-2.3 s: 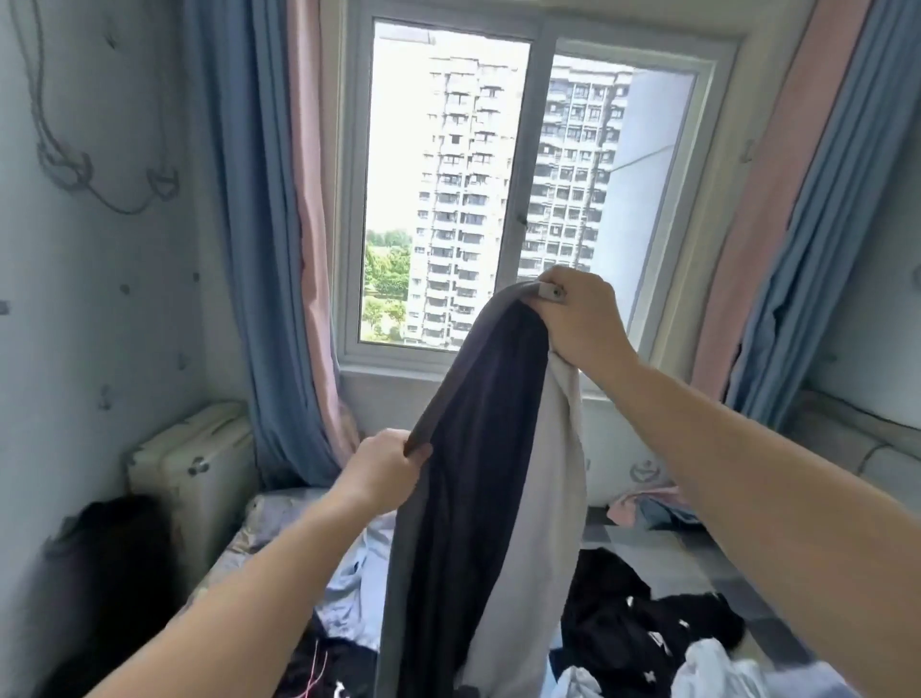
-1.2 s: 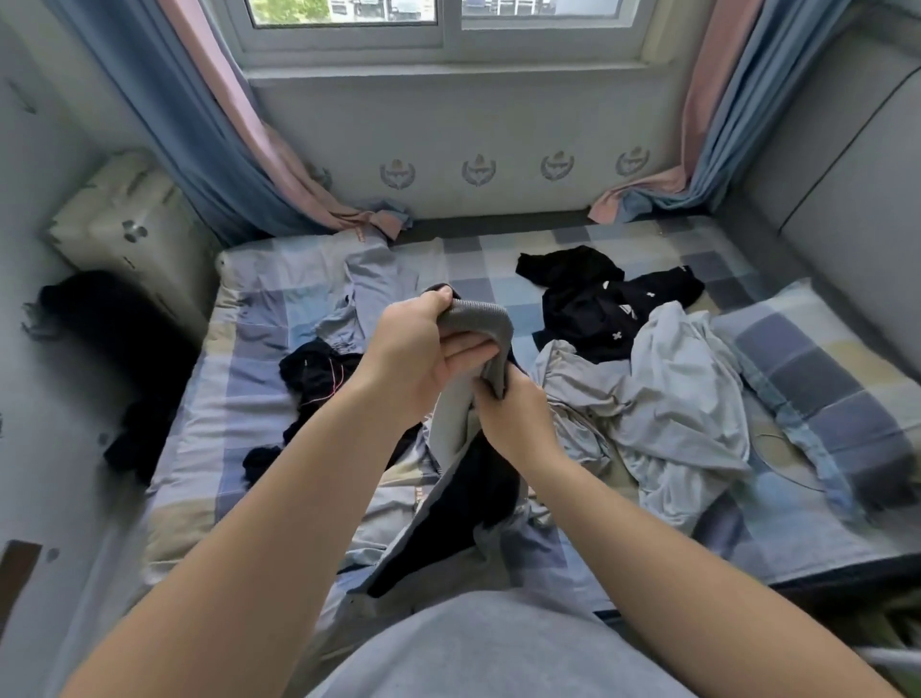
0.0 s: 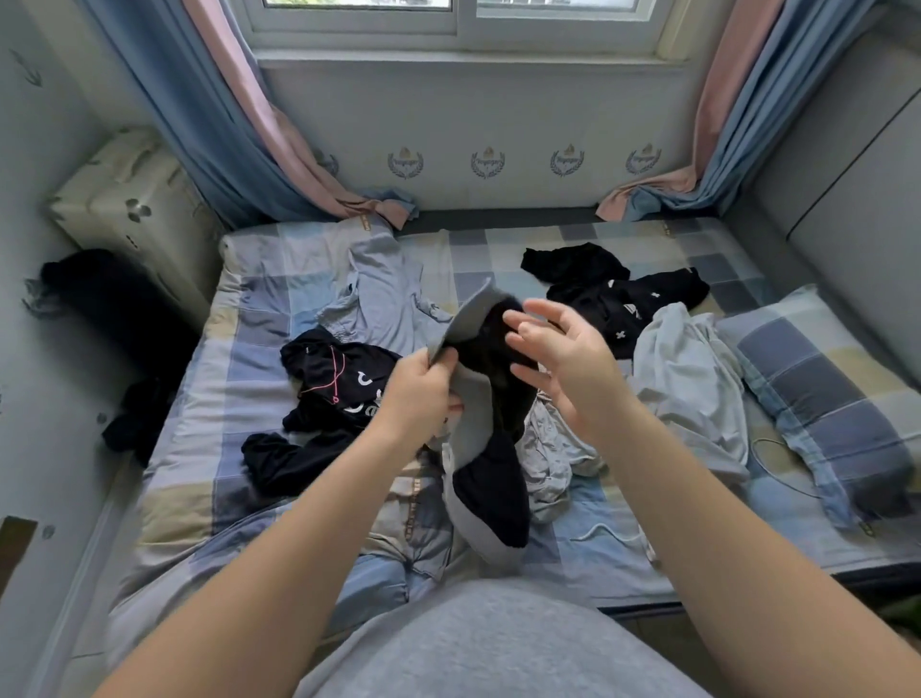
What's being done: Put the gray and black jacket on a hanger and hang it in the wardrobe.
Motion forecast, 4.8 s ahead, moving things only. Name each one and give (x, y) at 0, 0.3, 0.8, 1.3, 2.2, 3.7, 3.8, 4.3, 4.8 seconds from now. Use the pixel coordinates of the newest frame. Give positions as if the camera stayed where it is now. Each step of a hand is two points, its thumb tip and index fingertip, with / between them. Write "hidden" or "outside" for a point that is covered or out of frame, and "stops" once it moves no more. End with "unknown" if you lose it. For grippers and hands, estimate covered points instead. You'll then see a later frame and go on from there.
gray and black jacket: (486, 425) (464, 430) (488, 431) (491, 382) (444, 418) (438, 446) (438, 447) (489, 437) (593, 483)
left hand: (453, 350)/(465, 367) (442, 295)/(459, 310) (457, 347)/(458, 348) (492, 418)/(481, 420) (426, 295)/(434, 309) (445, 355)/(458, 362) (459, 351)/(461, 373) (480, 437)/(454, 409) (525, 439)/(545, 448)
right hand: (523, 329)/(520, 308) (468, 444)/(471, 410) (513, 385)/(506, 396) (535, 314)/(514, 310) (495, 428)/(487, 434) (482, 384)/(491, 330) (456, 437)/(448, 375) (539, 372)/(519, 373) (688, 482)/(680, 463)

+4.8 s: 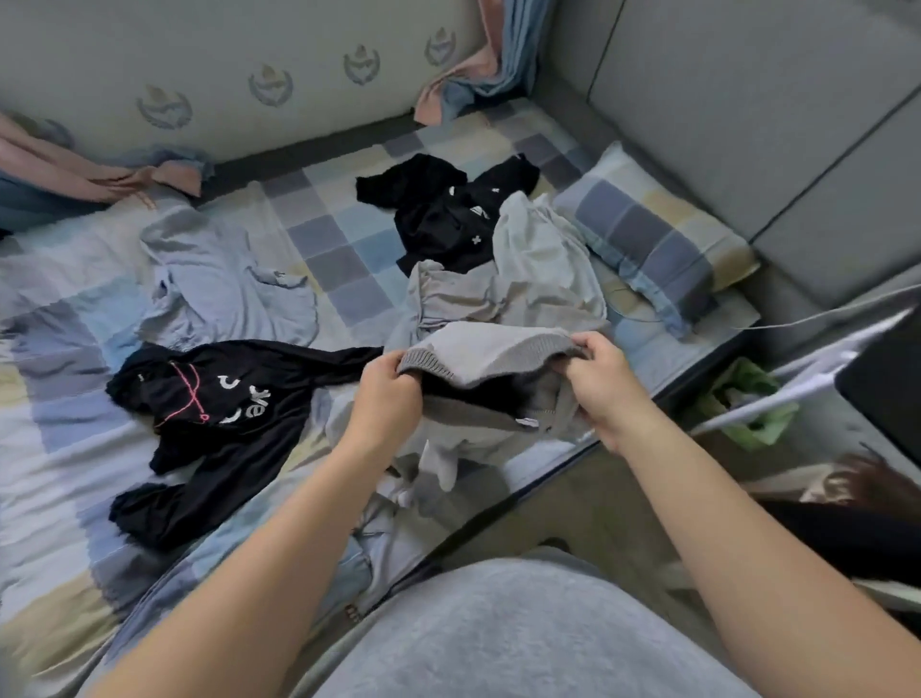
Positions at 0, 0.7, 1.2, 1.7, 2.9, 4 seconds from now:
gray and black jacket: (482, 396) outside outside outside hidden hidden
left hand: (406, 382)/(429, 383) outside outside outside unknown
right hand: (558, 359)/(548, 345) (835, 683)/(831, 680) outside unknown

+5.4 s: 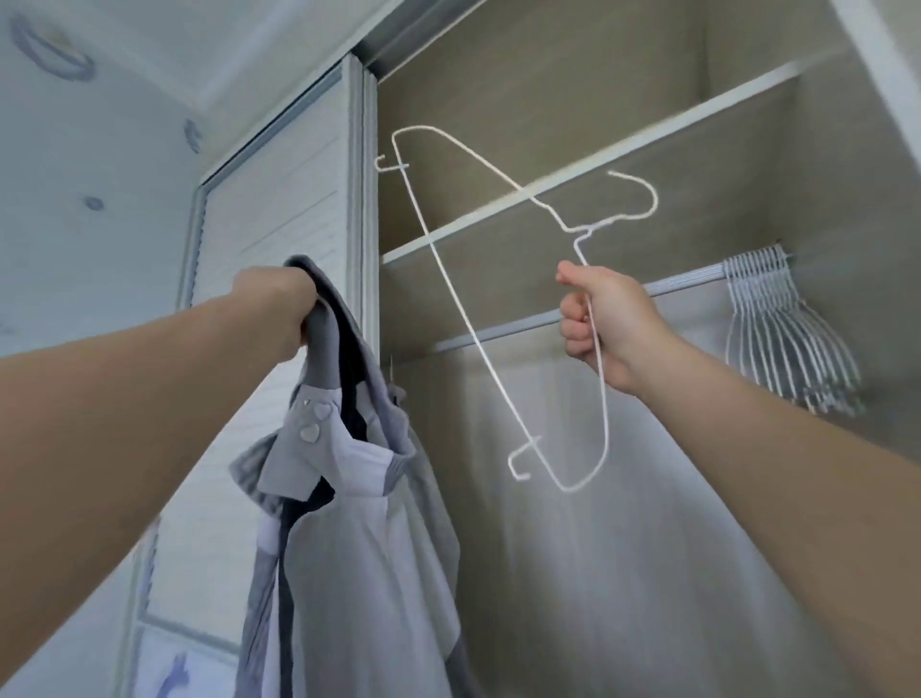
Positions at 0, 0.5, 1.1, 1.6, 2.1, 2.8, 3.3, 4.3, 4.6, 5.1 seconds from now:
white wire hanger: (518, 302) (245, 326) hidden hidden hidden hidden hidden hidden hidden hidden
right hand: (557, 272)/(564, 281) (256, 173)/(208, 223) unknown

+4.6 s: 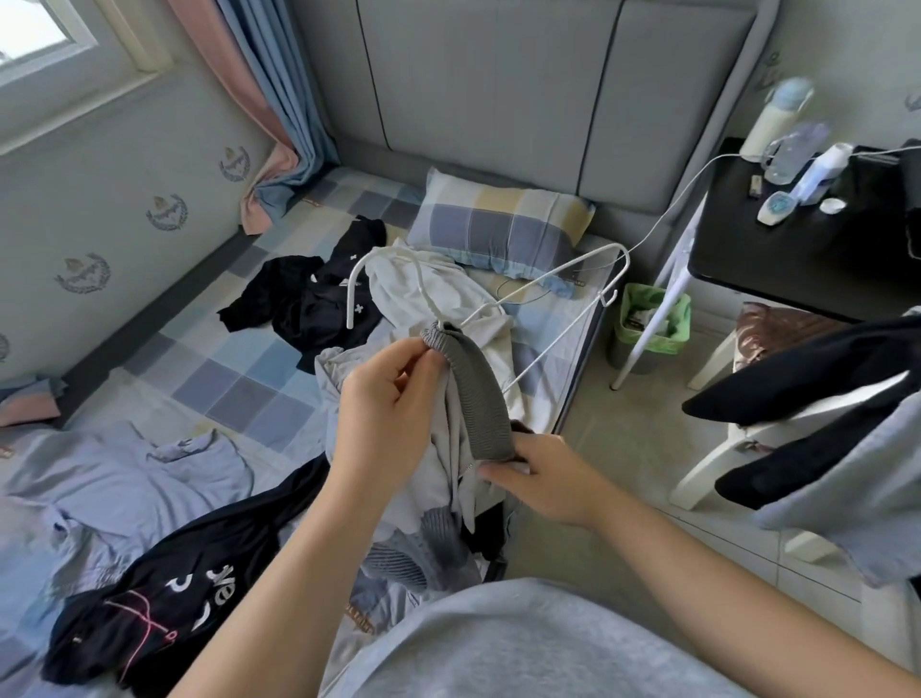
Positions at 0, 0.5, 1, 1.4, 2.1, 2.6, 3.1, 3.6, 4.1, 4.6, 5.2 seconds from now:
gray and black jacket: (446, 468) (430, 476) (439, 474) (498, 454) (476, 467) (472, 465) (480, 478) (489, 492) (523, 488) (491, 429) (532, 418)
white wire hanger: (475, 345) (423, 378) (434, 395) (475, 365) (490, 372) (489, 378) (497, 412) (516, 419) (527, 378) (474, 310) (512, 307)
left hand: (430, 353)/(442, 380) (379, 394)/(375, 413) (407, 409)/(402, 440) (444, 374)/(421, 410) (455, 366)/(456, 366) (362, 366)/(370, 355) (410, 363)/(437, 352) (416, 372)/(425, 356) (456, 370)/(454, 352) (388, 302)/(395, 299) (435, 313)/(444, 298)
right hand: (480, 461)/(477, 471) (567, 422)/(567, 418) (587, 357)/(586, 370) (523, 392)/(505, 401) (511, 368)/(497, 372) (510, 367)/(491, 386) (508, 411)/(508, 433) (497, 398)/(541, 436) (509, 344)/(538, 394) (641, 358)/(633, 368) (737, 371)/(716, 374)

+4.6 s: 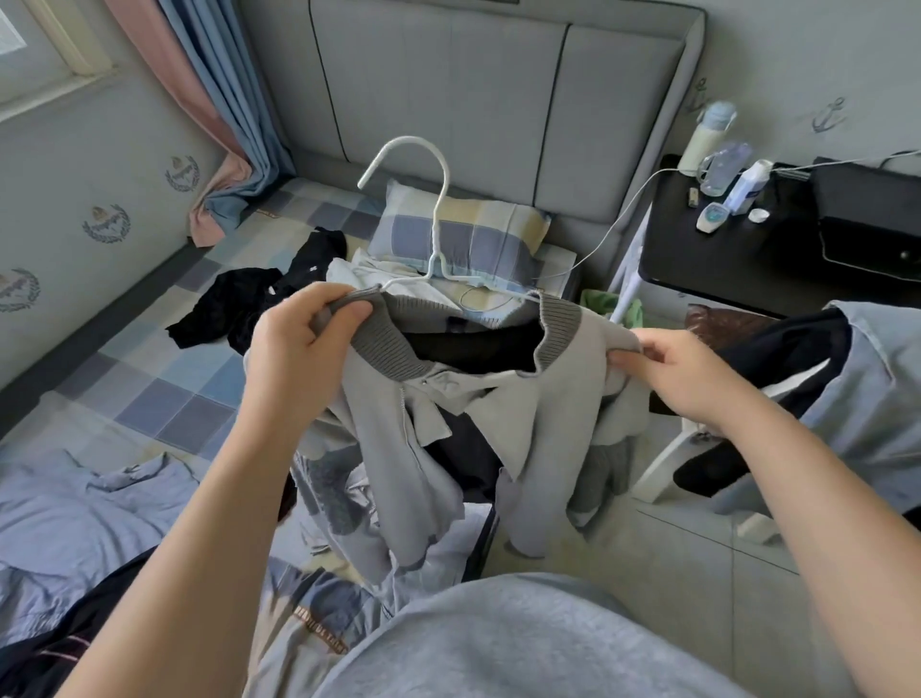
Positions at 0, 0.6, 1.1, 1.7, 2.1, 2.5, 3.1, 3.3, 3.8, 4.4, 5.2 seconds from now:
gray and black jacket: (468, 425) (506, 412) (703, 444) outside outside outside outside outside hidden hidden hidden
white wire hanger: (446, 309) (492, 301) (799, 308) outside outside hidden hidden hidden hidden hidden hidden
left hand: (361, 303)/(369, 300) (407, 314)/(417, 299) (603, 300)/(612, 294) outside outside outside outside outside unknown
right hand: (604, 350)/(597, 361) (688, 358)/(671, 362) outside outside outside outside outside unknown

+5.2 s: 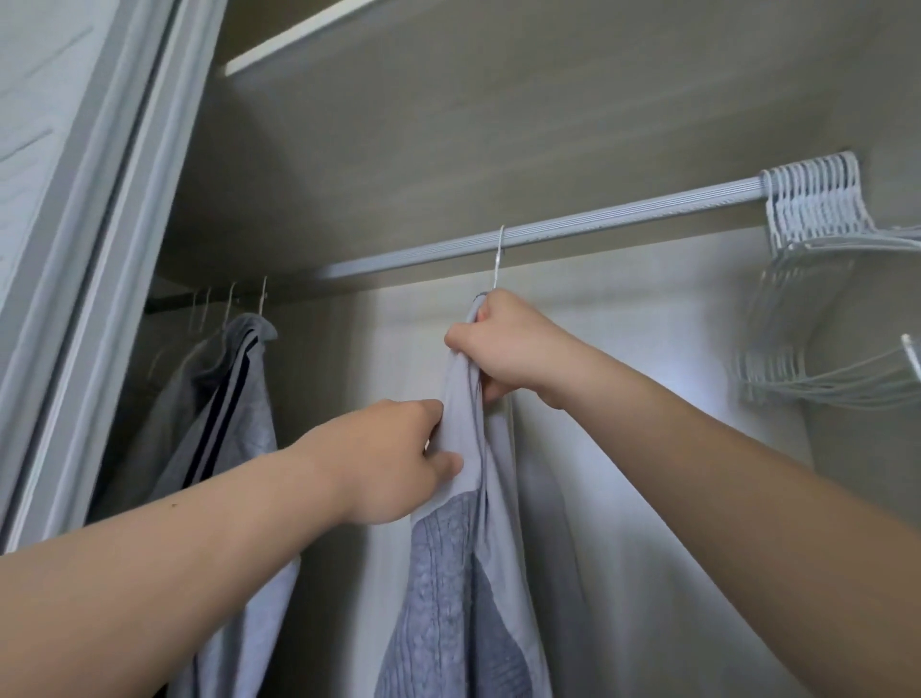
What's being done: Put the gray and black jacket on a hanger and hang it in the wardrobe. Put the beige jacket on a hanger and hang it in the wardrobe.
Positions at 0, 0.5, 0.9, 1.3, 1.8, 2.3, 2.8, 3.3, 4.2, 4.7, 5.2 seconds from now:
gray and black jacket: (468, 540) (345, 528) (261, 528) (238, 558) outside hidden hidden hidden hidden hidden hidden
white wire hanger: (492, 299) (343, 325) (270, 341) (258, 349) (129, 360) hidden hidden hidden hidden hidden hidden
left hand: (459, 449)/(430, 454) (315, 494)/(328, 452) (251, 528)/(261, 474) (221, 547)/(228, 494) outside unknown
right hand: (458, 339)/(464, 350) (348, 342)/(350, 362) (288, 370)/(297, 380) (261, 377)/(269, 367) outside unknown

